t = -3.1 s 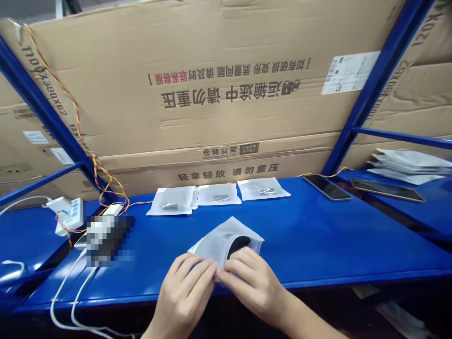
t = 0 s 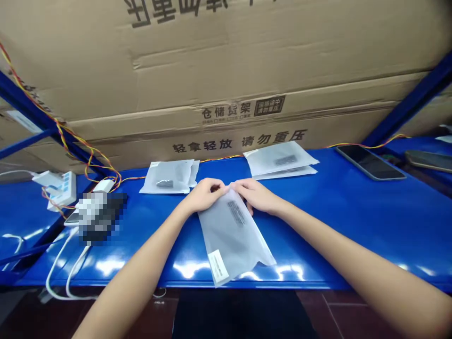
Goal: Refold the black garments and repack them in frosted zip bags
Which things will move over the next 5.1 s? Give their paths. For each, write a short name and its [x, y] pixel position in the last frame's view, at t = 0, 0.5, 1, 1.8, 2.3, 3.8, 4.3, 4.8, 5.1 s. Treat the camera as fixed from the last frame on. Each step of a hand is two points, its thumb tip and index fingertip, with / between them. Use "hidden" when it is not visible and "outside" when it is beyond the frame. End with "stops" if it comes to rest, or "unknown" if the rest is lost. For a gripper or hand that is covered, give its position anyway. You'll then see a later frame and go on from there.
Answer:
frosted zip bag: [233, 235] [222, 227] [225, 235] [171, 229] [141, 231] stops
black garment: hidden hidden [228, 236] [249, 225] [245, 219] [244, 221] [250, 241] [249, 250] [248, 241]
left hand: [232, 187]/[226, 198] [223, 181]/[216, 191] [230, 190]/[226, 199] [180, 186]/[174, 193] [217, 241]/[224, 231] [194, 209]/[198, 210] [192, 267]/[198, 269] [220, 206]/[220, 211] [222, 180]/[218, 188]
right hand: [226, 187]/[238, 197] [245, 250]/[259, 269] [221, 224]/[234, 227] [264, 227]/[269, 213] [235, 222]/[230, 216] [296, 202]/[296, 199] [345, 272]/[338, 266] [299, 205]/[294, 205] [282, 177]/[285, 185]

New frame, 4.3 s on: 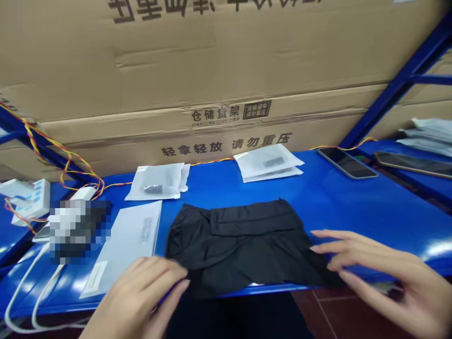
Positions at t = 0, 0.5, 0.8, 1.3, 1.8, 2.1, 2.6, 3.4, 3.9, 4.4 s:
black garment: [244, 247] [244, 255] [241, 246] [240, 239] [250, 243] [246, 266] [246, 236] [244, 235] [227, 242] [236, 238]
left hand: [184, 280]/[191, 282] [212, 212]/[212, 216] [214, 185]/[210, 193] [215, 185]/[209, 188] [222, 265]/[223, 247] [181, 332]/[209, 312] [195, 222]/[198, 212] [227, 274]/[233, 251] [223, 272]/[228, 251] [219, 273]/[226, 258]
right hand: [336, 271]/[329, 265] [289, 206]/[284, 206] [272, 180]/[275, 187] [271, 181]/[276, 182] [315, 246]/[293, 234] [341, 299]/[315, 290] [303, 220]/[295, 216] [297, 206]/[303, 194] [267, 230]/[283, 240] [250, 247]/[235, 236]

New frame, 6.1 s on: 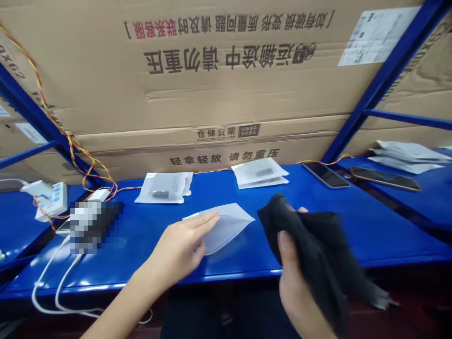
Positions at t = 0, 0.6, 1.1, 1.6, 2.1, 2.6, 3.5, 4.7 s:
frosted zip bag: [220, 226] [195, 212] [196, 217] [208, 226] [207, 228] [208, 235] [204, 175] [214, 177]
black garment: [318, 252] [211, 242] [203, 230] [213, 231] [226, 231] hidden hidden hidden
left hand: [199, 237]/[225, 218] [195, 235]/[226, 217] [192, 233]/[211, 221] [192, 261]/[203, 254] [191, 258]/[204, 254] [193, 270]/[209, 271] [177, 227]/[178, 214] [175, 200]/[172, 209]
right hand: [276, 236]/[280, 209] [215, 230]/[204, 223] [201, 221]/[195, 221] unknown

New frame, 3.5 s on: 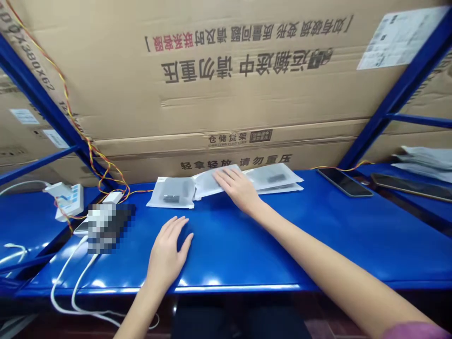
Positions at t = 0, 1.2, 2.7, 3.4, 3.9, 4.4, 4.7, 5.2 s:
frosted zip bag: [215, 180] [225, 182] stops
frosted zip bag: [172, 192] [177, 189] [209, 232] [209, 236] [186, 244] [160, 231] stops
black garment: hidden hidden hidden [220, 234] [245, 224] [241, 223] [265, 225] [263, 229]
left hand: [190, 232]/[190, 218] [187, 204]/[184, 213] [216, 193]/[211, 204] [221, 197]/[221, 204] [187, 200]/[186, 206] [199, 208]/[203, 201] [244, 223]/[245, 225] [248, 237]/[248, 221]
right hand: [223, 186]/[212, 179] [211, 202]/[217, 213] [230, 230]/[234, 242] [209, 225]/[217, 222] [251, 221]/[256, 211] [232, 243]/[231, 229] [291, 209]/[290, 215] [283, 225]/[283, 219]

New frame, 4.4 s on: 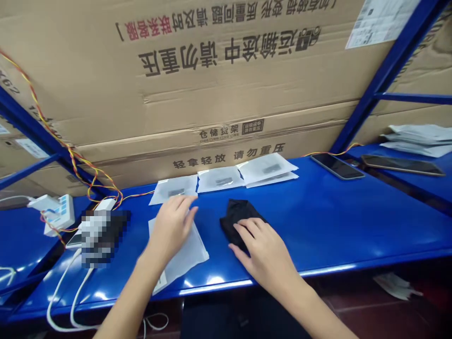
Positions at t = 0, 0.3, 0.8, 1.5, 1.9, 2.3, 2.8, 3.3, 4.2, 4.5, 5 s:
black garment: [240, 220] [265, 220] [263, 223] [249, 216] [263, 234] [264, 245] [255, 230] [257, 228] [257, 253] [252, 249] [250, 246]
left hand: [196, 209]/[199, 201] [244, 220]/[245, 222] [249, 233]/[247, 216] [206, 210]/[206, 213] [207, 266]/[214, 265] [211, 275]/[213, 274] [200, 255]/[199, 253] [252, 253]/[248, 254] [230, 232]/[232, 235] [223, 194]/[220, 203] [224, 203]/[218, 203]
right hand: [233, 241]/[231, 227] [290, 201]/[289, 207] [282, 217]/[282, 211] [294, 197]/[290, 196] [337, 232]/[330, 229] [351, 283]/[354, 295] [324, 236]/[315, 233] [307, 246]/[300, 242] [303, 224]/[295, 222] [274, 185]/[274, 192] [272, 190]/[273, 189]

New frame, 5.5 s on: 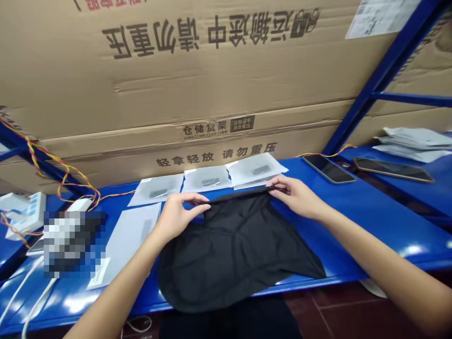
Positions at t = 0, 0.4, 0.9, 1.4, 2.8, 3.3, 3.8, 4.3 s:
black garment: [234, 249] [242, 257] [244, 273] [235, 238] [232, 244] [237, 250] [241, 251] [245, 249]
left hand: [210, 206]/[208, 206] [210, 257]/[224, 256] [178, 330]/[199, 304] [195, 227]/[194, 223] [202, 262]/[200, 232] [172, 242]/[175, 243] [176, 239]/[181, 244] [188, 243]/[194, 235]
right hand: [267, 192]/[267, 192] [297, 222]/[283, 226] [333, 283]/[302, 278] [290, 228]/[284, 214] [298, 232]/[287, 227] [320, 230]/[304, 224] [306, 225]/[316, 246] [305, 222]/[301, 224]

